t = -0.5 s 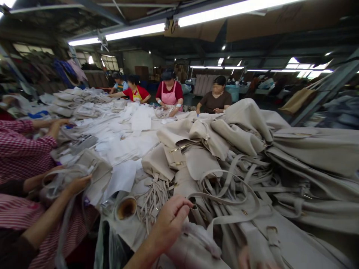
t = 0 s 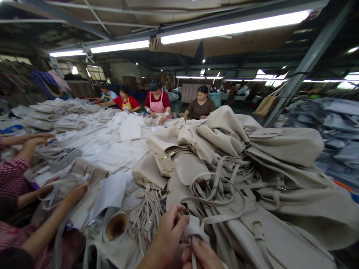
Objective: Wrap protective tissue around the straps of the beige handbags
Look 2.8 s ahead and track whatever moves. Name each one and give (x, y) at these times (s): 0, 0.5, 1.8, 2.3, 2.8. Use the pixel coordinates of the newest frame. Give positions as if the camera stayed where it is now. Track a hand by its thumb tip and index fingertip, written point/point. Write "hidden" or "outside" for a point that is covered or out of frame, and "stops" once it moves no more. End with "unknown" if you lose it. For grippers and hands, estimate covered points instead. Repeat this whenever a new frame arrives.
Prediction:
small beige flap handbag: (192, 245) (197, 253) (208, 253) stops
left hand: (189, 219)/(192, 219) (192, 246)/(201, 253) (207, 253)/(206, 250) (212, 261)/(207, 247) (201, 248)/(198, 244)

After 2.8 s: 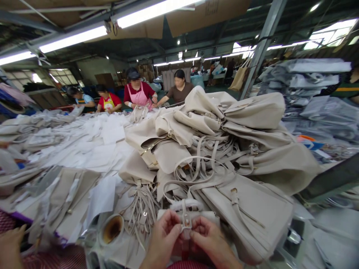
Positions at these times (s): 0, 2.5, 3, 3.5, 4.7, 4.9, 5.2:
small beige flap handbag: (188, 230) (205, 228) (203, 225) (202, 223) (208, 231) stops
white tissue sheet: hidden outside outside outside (268, 259) (263, 260) outside
left hand: (183, 228)/(180, 226) (195, 205)/(192, 207) unknown
right hand: (189, 237)/(189, 232) outside outside/(255, 262) (245, 248)/(235, 237) (230, 257)/(229, 250) (242, 268)/(238, 267) outside

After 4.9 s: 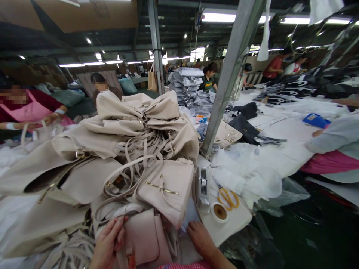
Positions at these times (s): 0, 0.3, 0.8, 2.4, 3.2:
small beige flap handbag: (143, 238) (142, 241) (142, 241) (141, 245) (130, 265)
white tissue sheet: (190, 220) (190, 227) (190, 228) (186, 232) outside
left hand: (124, 219)/(128, 220) (125, 218)/(129, 220) (124, 218)/(127, 222) (123, 219)/(128, 221) (119, 223)/(129, 228)
right hand: (190, 233)/(188, 235) (198, 242)/(196, 243) (203, 224)/(200, 223) (191, 227)/(194, 234) outside

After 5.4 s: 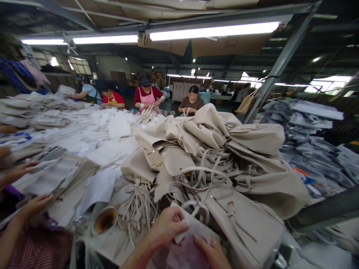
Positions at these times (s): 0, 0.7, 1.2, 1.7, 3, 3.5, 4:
white tissue sheet: (191, 245) (189, 241) (192, 243) (197, 250) (210, 246) (204, 246) (192, 244)
left hand: (186, 227)/(184, 223) (180, 223)/(176, 231) (199, 228)/(194, 232) (199, 230)/(198, 228) (206, 224)/(204, 222) (204, 215)/(202, 215) (196, 222)/(193, 226)

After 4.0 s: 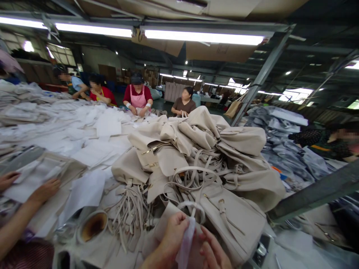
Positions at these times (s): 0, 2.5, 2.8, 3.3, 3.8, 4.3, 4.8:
small beige flap handbag: (179, 239) (187, 242) (185, 243) (177, 238) (179, 239) stops
white tissue sheet: (187, 243) (187, 240) (189, 236) (187, 231) (183, 238) (181, 232) (181, 232)
left hand: (190, 221)/(187, 225) (194, 224)/(190, 226) (193, 227)/(193, 234) (189, 231)/(192, 228) (188, 222)/(178, 229) (185, 227)/(177, 232) (182, 234)/(180, 234)

